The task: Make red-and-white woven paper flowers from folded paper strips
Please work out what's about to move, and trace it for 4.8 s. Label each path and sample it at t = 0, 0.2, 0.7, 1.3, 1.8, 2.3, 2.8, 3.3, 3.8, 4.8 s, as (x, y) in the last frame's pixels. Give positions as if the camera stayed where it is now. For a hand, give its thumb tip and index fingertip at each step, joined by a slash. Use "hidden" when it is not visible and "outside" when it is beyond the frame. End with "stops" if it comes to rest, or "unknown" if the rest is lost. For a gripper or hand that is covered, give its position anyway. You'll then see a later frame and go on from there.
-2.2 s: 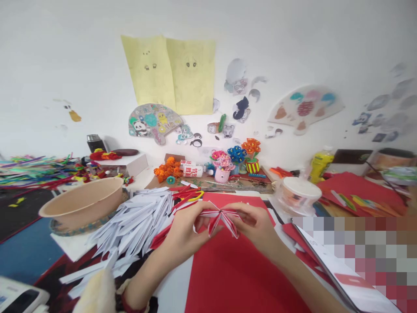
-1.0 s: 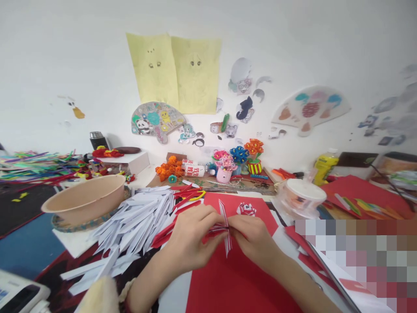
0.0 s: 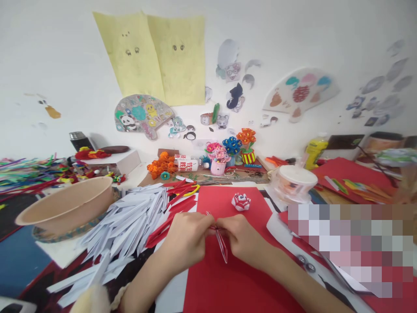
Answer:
red-and-white bundle of folded paper strips: (217, 229) (216, 227) (218, 223) (221, 227) (213, 221) (210, 228) (210, 225) (211, 225) (211, 212) (216, 206)
left hand: (208, 228)/(211, 235) (207, 227)/(211, 232) (212, 224)/(212, 232) (216, 231)/(215, 242) (209, 223)/(211, 230) (211, 228)/(209, 240) (211, 223)/(209, 235) (210, 224)/(210, 231) (206, 210)/(207, 212) (210, 220)/(217, 214)
right hand: (228, 236)/(213, 240) (228, 234)/(214, 236) (231, 228)/(225, 234) (228, 232)/(231, 238) (217, 227)/(220, 239) (210, 231)/(217, 250) (210, 227)/(216, 246) (215, 227)/(219, 240) (218, 211)/(218, 197) (223, 207)/(217, 194)

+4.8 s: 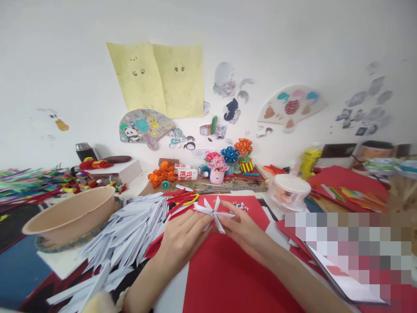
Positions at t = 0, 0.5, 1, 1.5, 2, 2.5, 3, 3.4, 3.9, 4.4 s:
red-and-white bundle of folded paper strips: (214, 214) (218, 210) (218, 208) (219, 214) (213, 220) (213, 227) (211, 236) (215, 237) (217, 235) (214, 228)
left hand: (208, 228)/(215, 222) (205, 224)/(210, 221) (207, 223)/(212, 212) (211, 223)/(211, 204) (209, 223)/(209, 227) (210, 229)/(213, 233) (212, 234)/(211, 244) (215, 235)/(213, 246) (215, 233)/(215, 244) (213, 220)/(212, 234)
right hand: (220, 216)/(216, 202) (223, 211)/(218, 200) (222, 212)/(220, 197) (222, 214)/(227, 215) (218, 221)/(218, 212) (217, 230)/(215, 234) (212, 240)/(217, 245) (212, 242)/(220, 245) (217, 235)/(218, 242) (219, 222)/(215, 223)

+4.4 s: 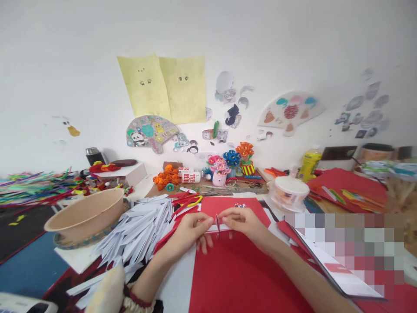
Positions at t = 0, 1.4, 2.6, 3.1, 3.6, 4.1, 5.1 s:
red-and-white bundle of folded paper strips: (218, 226) (221, 222) (218, 216) (219, 217) (217, 222) (218, 223) (219, 226)
left hand: (217, 218)/(216, 232) (211, 211)/(211, 222) (216, 229)/(214, 209) (210, 221)/(213, 225) (213, 228)/(220, 214) (217, 227)/(214, 227) (215, 226)/(216, 228)
right hand: (222, 221)/(219, 222) (225, 214)/(219, 219) (224, 220)/(225, 227) (224, 218)/(225, 223) (223, 224)/(226, 228) (221, 225)/(217, 225) (224, 224)/(221, 227)

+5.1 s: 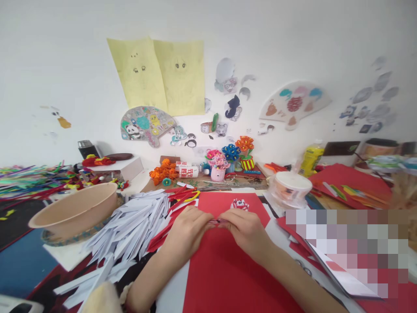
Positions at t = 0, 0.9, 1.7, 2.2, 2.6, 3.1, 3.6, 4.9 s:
red-and-white bundle of folded paper strips: (216, 223) (218, 211) (217, 209) (215, 211) (217, 222) (221, 212) (215, 207) (221, 228)
left hand: (213, 224)/(213, 225) (210, 215)/(208, 205) (212, 220)/(210, 204) (209, 217)/(213, 216) (212, 214)/(216, 214) (220, 226)/(209, 205) (215, 222)/(211, 209) (217, 230)/(220, 233)
right hand: (221, 221)/(219, 224) (220, 213)/(219, 216) (220, 217)/(218, 206) (222, 216)/(218, 220) (217, 216)/(213, 220) (224, 208)/(222, 210) (222, 217)/(222, 208) (229, 221)/(226, 233)

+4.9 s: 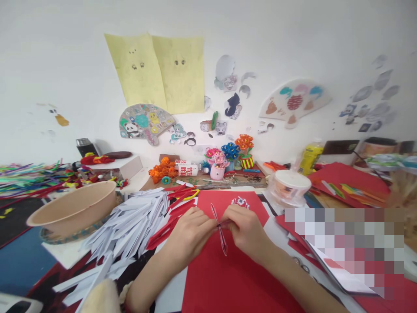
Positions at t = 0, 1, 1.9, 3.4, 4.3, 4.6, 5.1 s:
red-and-white bundle of folded paper strips: (220, 226) (219, 217) (224, 231) (225, 233) (224, 234) (224, 233) (220, 236)
left hand: (216, 228)/(219, 231) (211, 223)/(214, 214) (216, 236)/(230, 230) (216, 238)/(225, 232) (217, 239)/(226, 233) (217, 240)/(225, 235) (218, 252)/(227, 249)
right hand: (227, 219)/(225, 230) (221, 219)/(220, 215) (221, 235)/(217, 230) (221, 237)/(218, 233) (221, 237)/(218, 234) (222, 243)/(218, 231) (223, 251)/(220, 243)

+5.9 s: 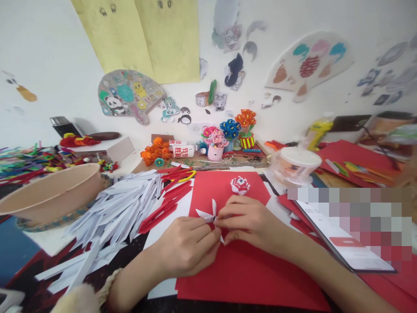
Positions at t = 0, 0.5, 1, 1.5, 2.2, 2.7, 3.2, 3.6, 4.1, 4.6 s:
left hand: (217, 240)/(220, 241) (218, 242)/(216, 248) (216, 241)/(214, 250) (211, 221)/(217, 219) (213, 225)/(217, 227) (212, 226)/(218, 227) (215, 236)/(217, 235) (215, 240)/(216, 241) (213, 231)/(213, 230) (214, 232)/(217, 228)
right hand: (221, 239)/(216, 232) (219, 245)/(218, 238) (223, 235)/(215, 236) (222, 222)/(215, 219) (225, 223)/(218, 223) (227, 225)/(218, 224) (225, 231)/(225, 241) (223, 233)/(227, 246) (223, 228)/(221, 235) (224, 228)/(221, 232)

